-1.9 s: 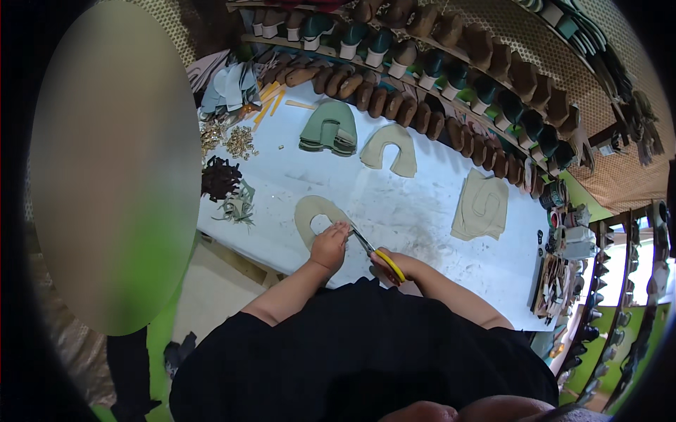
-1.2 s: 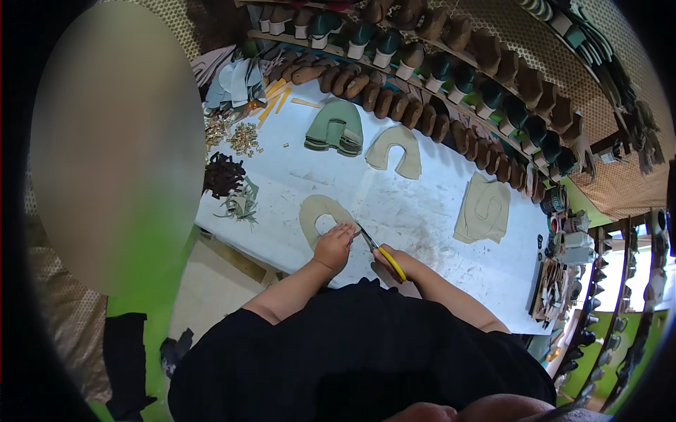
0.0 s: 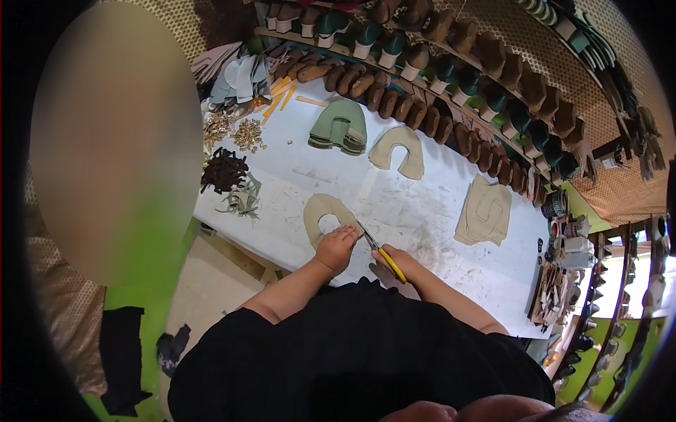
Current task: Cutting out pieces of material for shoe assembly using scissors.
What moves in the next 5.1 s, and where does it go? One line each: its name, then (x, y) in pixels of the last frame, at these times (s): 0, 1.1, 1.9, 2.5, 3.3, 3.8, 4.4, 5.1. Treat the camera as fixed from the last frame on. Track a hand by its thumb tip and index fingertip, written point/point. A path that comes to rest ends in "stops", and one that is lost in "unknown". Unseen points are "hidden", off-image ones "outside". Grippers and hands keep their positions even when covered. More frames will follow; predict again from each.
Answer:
scissors with yellow and red handles: (379, 250) (379, 258) (384, 266) (383, 271) (375, 269) (374, 270) (373, 269) (390, 268)
beige U-shaped shoe upper piece: (324, 207) (332, 213) (330, 211) (331, 209) (340, 218) stops
left hand: (353, 241)/(357, 231) (354, 253)/(359, 244) (356, 250)/(357, 242) (359, 246)/(358, 240) (362, 256)/(361, 245) (364, 258)/(363, 249) (363, 259)/(364, 248) (366, 264)/(364, 256)
right hand: (372, 252)/(382, 260) (373, 258)/(381, 266) (379, 265)/(382, 276) (379, 270)/(382, 281) (369, 268)/(374, 276) (367, 269)/(375, 277) (366, 270)/(377, 276) (383, 271)/(396, 267)

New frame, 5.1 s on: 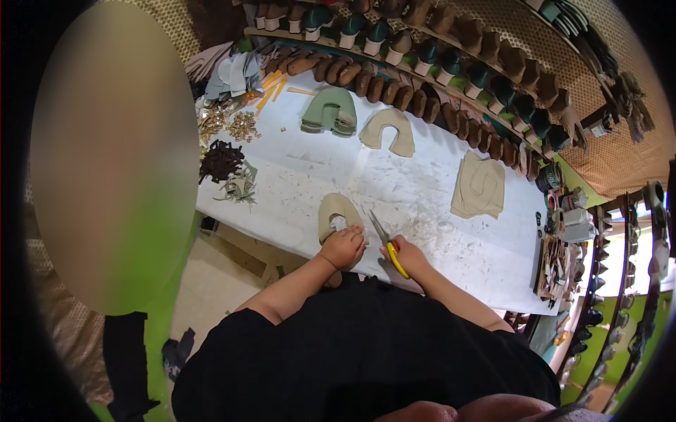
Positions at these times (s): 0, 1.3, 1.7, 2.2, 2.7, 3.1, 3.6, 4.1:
scissors with yellow and red handles: (388, 244) (429, 237) stops
left hand: (363, 243)/(361, 235) (292, 235)/(293, 204) (289, 235)/(292, 208) (290, 236)/(294, 210) (285, 205)/(290, 189) (267, 209)/(267, 205) (227, 192)/(221, 173) (287, 210)/(286, 187)
right hand: (380, 248)/(394, 245) (390, 225)/(392, 217) (381, 217)/(383, 218) (372, 213)/(376, 212) (302, 197)/(302, 202) (276, 204)/(282, 208) (318, 187)/(317, 188) (453, 194)/(450, 192)

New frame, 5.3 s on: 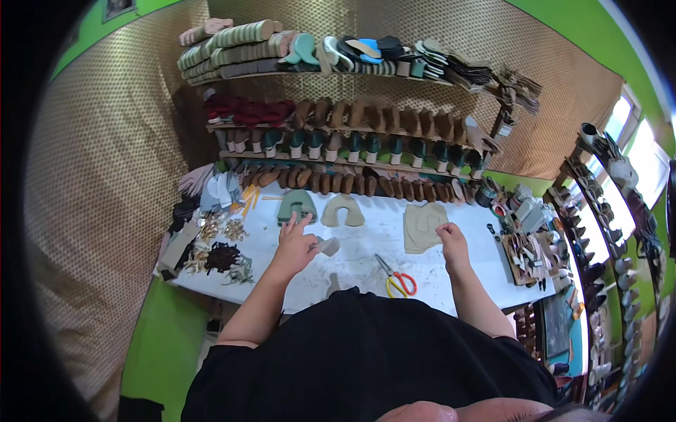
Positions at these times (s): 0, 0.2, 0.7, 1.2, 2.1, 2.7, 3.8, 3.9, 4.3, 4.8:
beige U-shaped shoe upper piece: (328, 248) (324, 254) (310, 264) (309, 265) (329, 240) (338, 209) (337, 207) (336, 206) (338, 205) (344, 203)
left hand: (317, 252)/(314, 248) (310, 255)/(307, 251) (298, 272)/(292, 267) (281, 271)/(279, 268) (298, 282)/(279, 258) unknown
right hand: (438, 231)/(438, 232) (385, 238)/(394, 225) (326, 270)/(327, 265) (317, 266)/(317, 262) (334, 244)/(332, 241) (348, 206)/(348, 205) (331, 221)/(336, 206) (331, 219)/(336, 204) (325, 220)/(328, 205) (309, 216)/(309, 208)

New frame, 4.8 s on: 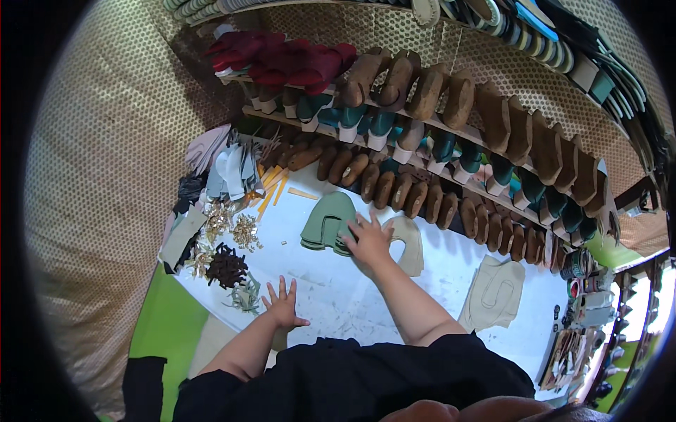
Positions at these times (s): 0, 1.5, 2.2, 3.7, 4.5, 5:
green and beige U-shaped shoe upper piece: (333, 212) (351, 337) (314, 338) (330, 300) (316, 301) (315, 302)
left hand: (309, 326)/(292, 281) (326, 319)/(318, 270) (297, 340)/(296, 329) (321, 331)/(323, 300) (326, 332)/(332, 313) (315, 332)/(323, 309)
right hand: (349, 238)/(352, 224) (391, 334)/(397, 328) (330, 360)/(362, 328) (385, 364)/(394, 357) (335, 337)/(332, 324) (338, 354)/(341, 332)

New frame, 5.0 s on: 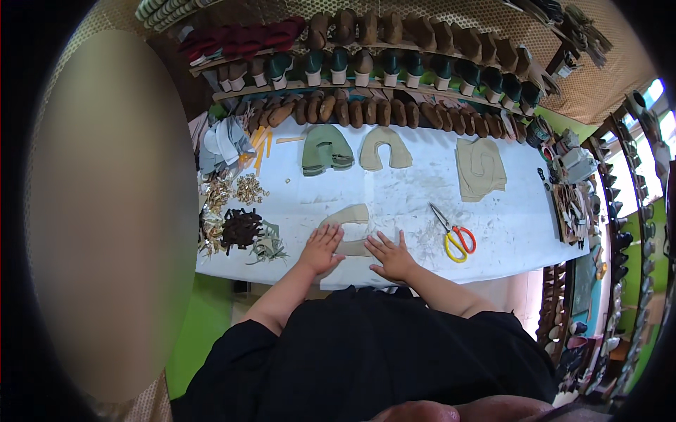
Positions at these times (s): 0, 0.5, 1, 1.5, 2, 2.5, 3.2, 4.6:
green and beige U-shaped shoe upper piece: (334, 222) (334, 226) (334, 226) (341, 222) (332, 213) (342, 228) (343, 235) (345, 237)
left hand: (343, 257)/(343, 230) (326, 243)/(315, 223) (329, 238)/(310, 223) (324, 236)/(324, 225) (347, 254)/(350, 230) (343, 261)/(352, 251) (334, 237)/(330, 216) (333, 241)/(331, 222)
right hand: (373, 268)/(367, 244) (409, 265)/(411, 243) stops

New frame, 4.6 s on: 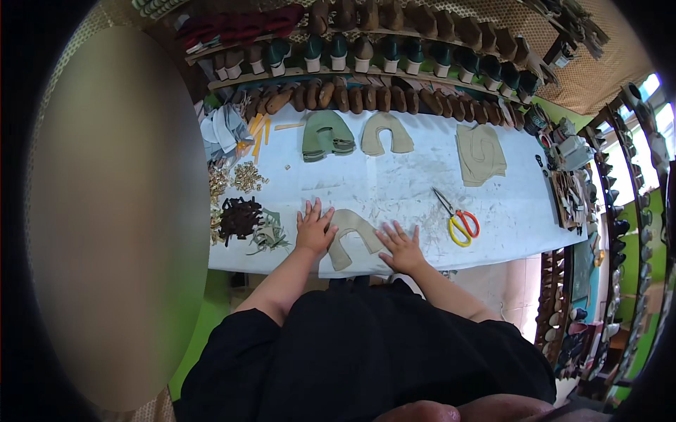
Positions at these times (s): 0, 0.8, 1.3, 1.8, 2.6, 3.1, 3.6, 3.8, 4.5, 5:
scissors with yellow and red handles: (455, 215) (455, 215) (455, 215) (454, 214) (379, 274) (372, 270) (374, 271) (372, 269) (368, 267) (365, 266)
green and beige U-shaped shoe upper piece: (348, 224) (339, 212) stops
left hand: (335, 229)/(332, 209) (327, 211)/(319, 194) (342, 238)/(342, 215) (339, 264)/(340, 245) (340, 260)/(339, 243) (342, 259)/(340, 243) (339, 254)/(340, 244) (341, 255)/(340, 244) (342, 255)/(344, 249) (343, 258)/(344, 250)
right hand: (380, 256)/(378, 232) (393, 248)/(395, 226) (392, 249)/(392, 226) (458, 226)/(462, 207) (378, 271)/(381, 285) (369, 265)/(371, 280) (372, 267)/(375, 281) (370, 266)/(373, 281) (365, 264)/(371, 278) (361, 265)/(372, 278)

